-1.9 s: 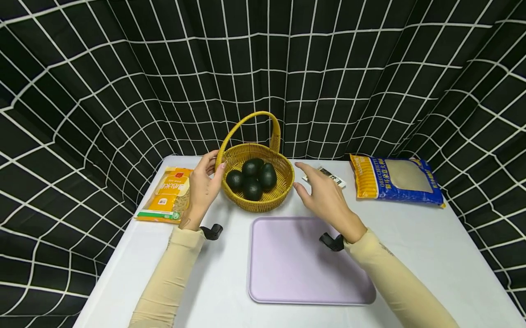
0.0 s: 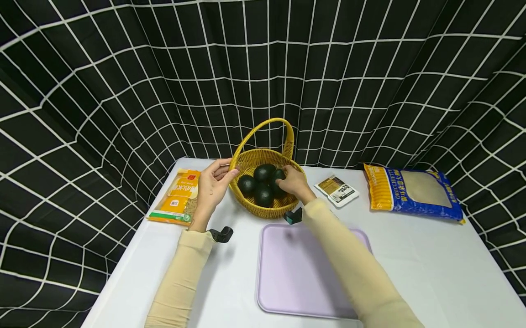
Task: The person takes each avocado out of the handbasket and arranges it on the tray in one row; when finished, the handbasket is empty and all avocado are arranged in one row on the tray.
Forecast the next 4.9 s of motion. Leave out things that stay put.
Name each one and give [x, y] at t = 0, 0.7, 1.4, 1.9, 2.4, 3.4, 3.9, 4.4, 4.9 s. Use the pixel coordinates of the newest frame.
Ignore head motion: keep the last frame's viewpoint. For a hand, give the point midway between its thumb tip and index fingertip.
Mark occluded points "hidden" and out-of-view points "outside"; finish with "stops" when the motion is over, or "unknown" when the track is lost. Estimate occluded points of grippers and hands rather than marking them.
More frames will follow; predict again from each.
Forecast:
dark green avocado: [278, 182] [275, 181] [275, 181] [277, 178] [278, 176] [275, 202] [270, 221] [273, 241] [270, 248]
right hand: [285, 174] [279, 174] [278, 174] [280, 172] [279, 167] [279, 195] [274, 214] [273, 233] [269, 239]

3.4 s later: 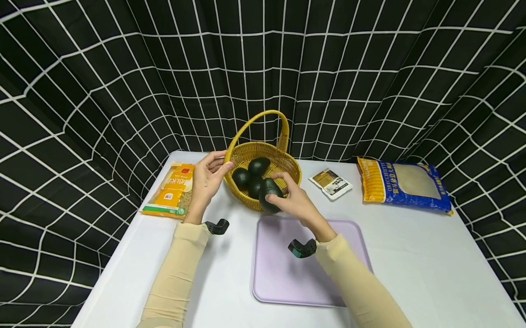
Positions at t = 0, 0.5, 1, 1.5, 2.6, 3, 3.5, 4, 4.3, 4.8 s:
dark green avocado: [270, 195] [266, 214] [268, 234] [265, 240] [266, 246] [270, 245] stops
right hand: [274, 188] [269, 208] [269, 226] [265, 232] [265, 233] [270, 224] [272, 222] [273, 219] [274, 207] [271, 182]

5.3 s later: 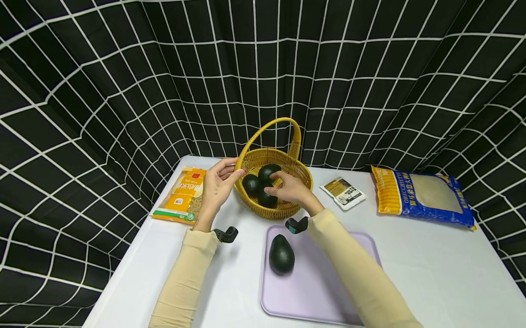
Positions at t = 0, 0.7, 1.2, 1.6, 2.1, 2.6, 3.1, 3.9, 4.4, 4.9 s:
dark green avocado: [267, 196] [267, 196] [268, 196] [269, 196] [271, 193] [275, 188] [281, 193] [293, 211] [301, 233] [307, 249]
right hand: [273, 184] [270, 187] [270, 188] [270, 188] [273, 184] [280, 181] [285, 185] [299, 204] [306, 225] [311, 242]

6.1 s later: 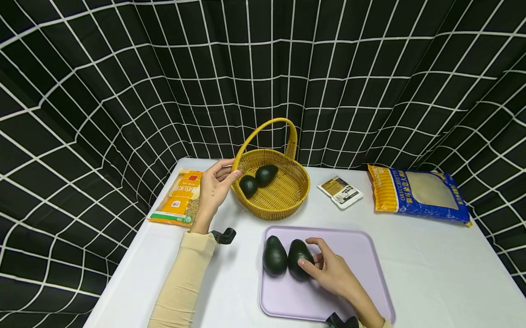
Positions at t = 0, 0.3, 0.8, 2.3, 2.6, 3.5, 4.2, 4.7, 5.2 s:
right hand: [306, 252] [307, 253] [309, 250] [288, 186] [282, 176] [278, 168] [272, 169] [268, 168] [264, 168]

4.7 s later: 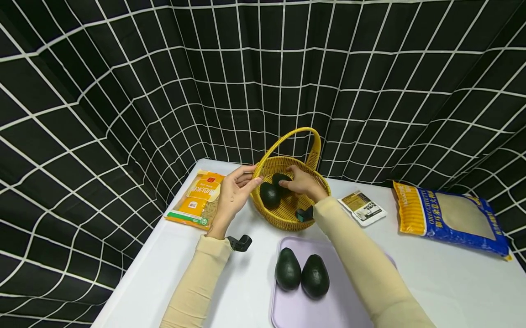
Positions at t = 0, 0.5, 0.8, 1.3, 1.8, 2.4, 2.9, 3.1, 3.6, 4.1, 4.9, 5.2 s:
dark green avocado: [282, 184] [281, 184] [281, 183] [280, 183] [282, 183] [283, 179] [288, 172] [290, 173] [300, 177] [319, 192] [339, 227] [345, 247]
right hand: [288, 176] [284, 176] [284, 178] [282, 178] [284, 178] [285, 172] [291, 165] [293, 166] [305, 170] [324, 184] [346, 221] [351, 240]

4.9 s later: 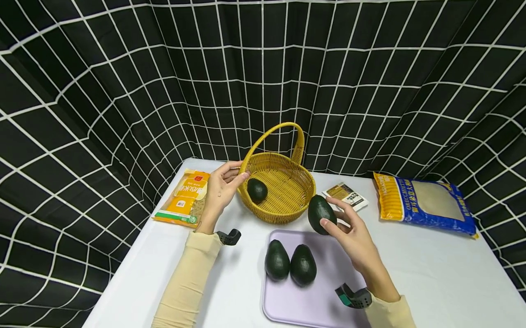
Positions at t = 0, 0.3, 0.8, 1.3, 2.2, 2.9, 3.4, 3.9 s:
dark green avocado: [321, 215] [328, 234] [331, 257] [331, 260] stops
right hand: [329, 210] [334, 228] [337, 248] [336, 254] [336, 257] [342, 255] [340, 257] [345, 257]

